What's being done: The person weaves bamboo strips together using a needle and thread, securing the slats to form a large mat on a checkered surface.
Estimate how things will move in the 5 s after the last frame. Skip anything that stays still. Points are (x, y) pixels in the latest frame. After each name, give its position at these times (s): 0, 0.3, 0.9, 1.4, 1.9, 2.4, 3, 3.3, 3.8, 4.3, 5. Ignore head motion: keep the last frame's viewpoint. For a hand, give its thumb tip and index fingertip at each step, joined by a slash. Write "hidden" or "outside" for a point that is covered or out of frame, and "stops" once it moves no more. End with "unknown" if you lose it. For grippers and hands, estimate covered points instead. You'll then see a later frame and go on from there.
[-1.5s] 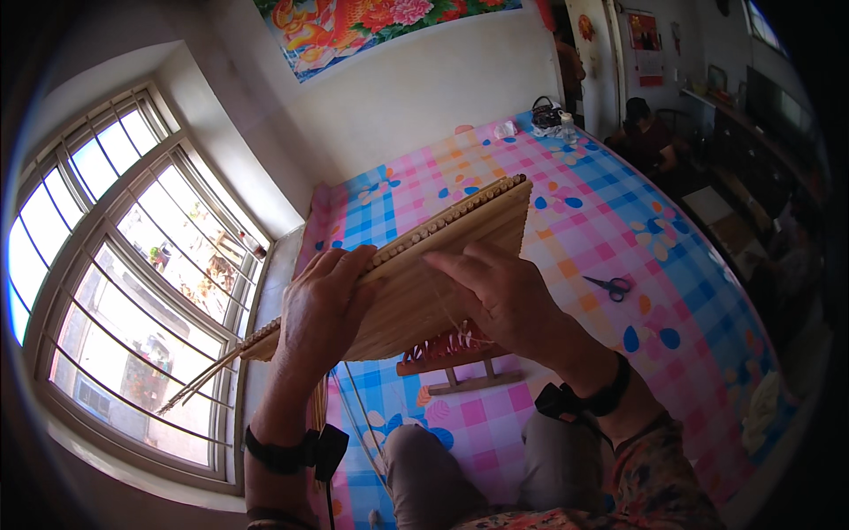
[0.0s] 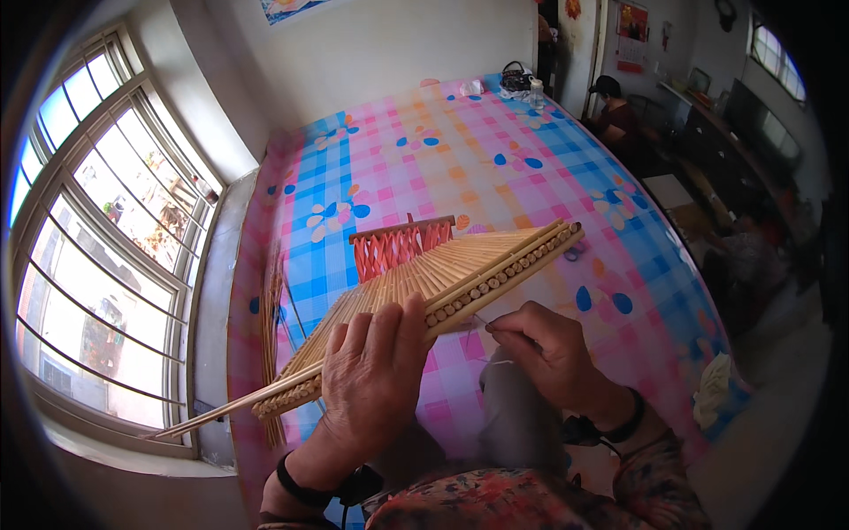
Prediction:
bamboo slat mat: (405, 294) (426, 303) (428, 300) (421, 298) (418, 301) (420, 308) (415, 306) (414, 304) (415, 305) (422, 309) (419, 315)
sewing needle with thread: (480, 322) (493, 349) (494, 347) (490, 341) (484, 352) (485, 359) hidden hidden hidden (493, 384) (482, 376)
left hand: (417, 342)/(416, 297) (430, 369)/(433, 326) (434, 366)/(431, 323) (430, 365)/(426, 320) (426, 371)/(422, 329) (423, 383)/(423, 342) (419, 384)/(418, 340) (421, 386)/(421, 341) (427, 385)/(426, 342) (438, 395)/(440, 349) (443, 388)/(442, 343)
right hand: (495, 341)/(492, 323) (510, 363)/(499, 353) (516, 366)/(509, 346) (516, 365)/(503, 342) (506, 371)/(493, 348) (506, 372)/(486, 350) (491, 365)/(480, 344) (485, 361)/(481, 344) (493, 361)/(486, 346) (506, 361)/(499, 355) (506, 344)/(489, 351)

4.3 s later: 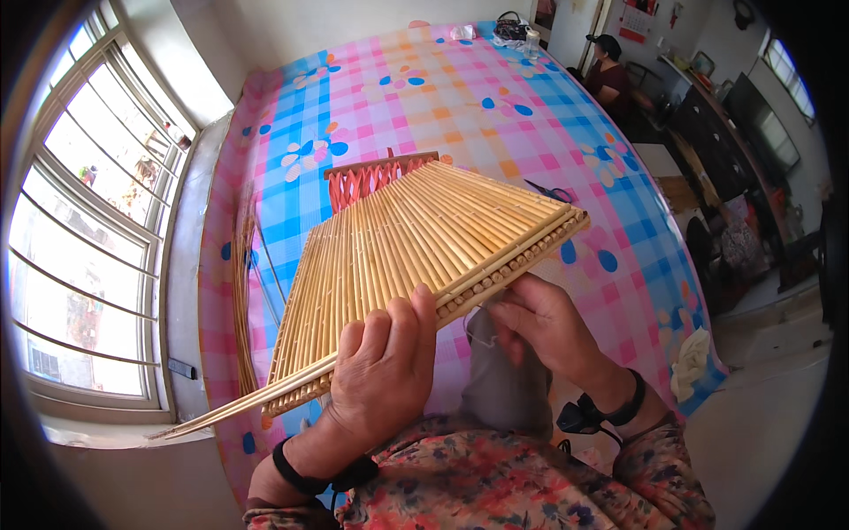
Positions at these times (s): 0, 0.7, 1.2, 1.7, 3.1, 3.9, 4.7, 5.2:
bamboo slat mat: (398, 241) (394, 248) (398, 274) (384, 282) (372, 271) (377, 265) (388, 274) (388, 271)
sewing needle with thread: (475, 331) (464, 321) hidden hidden (481, 327) (421, 348) (461, 374) (447, 367)
left hand: (414, 341)/(418, 288) (419, 333)/(420, 281) (435, 373)/(443, 335) (435, 373)/(437, 362) (437, 360)/(434, 354) (433, 371)/(437, 361) (408, 371)/(412, 362) (412, 368)/(412, 359)
right hand: (491, 306)/(483, 298) (492, 286)/(472, 293) (473, 350)/(481, 344) (454, 354)/(468, 349) (488, 321)/(487, 321) (433, 341)/(434, 340) (480, 380)/(470, 369) (464, 380)/(465, 373)

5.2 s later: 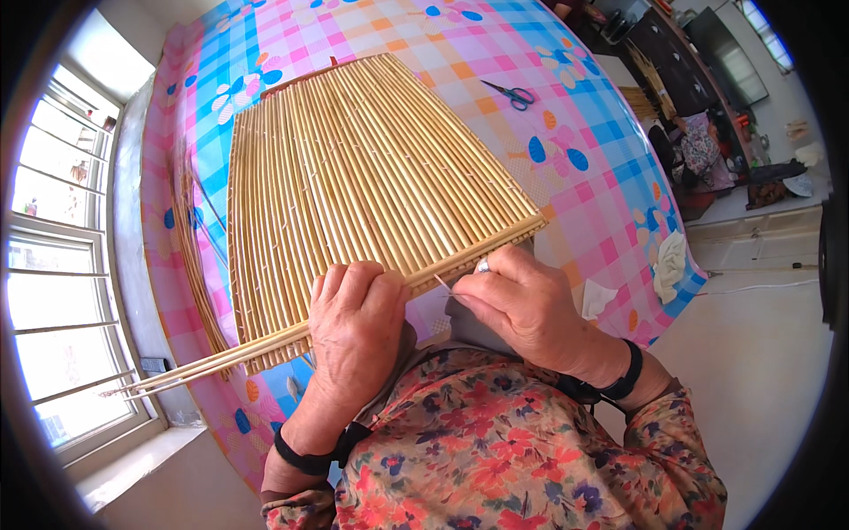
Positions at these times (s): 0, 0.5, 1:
sewing needle with thread: (443, 282) (443, 281) (398, 264)
left hand: (400, 292)/(399, 280) (403, 289)/(399, 278) (418, 284)/(410, 258)
right hand: (466, 295)/(466, 287) (469, 293)/(462, 279) (412, 264)/(417, 257)

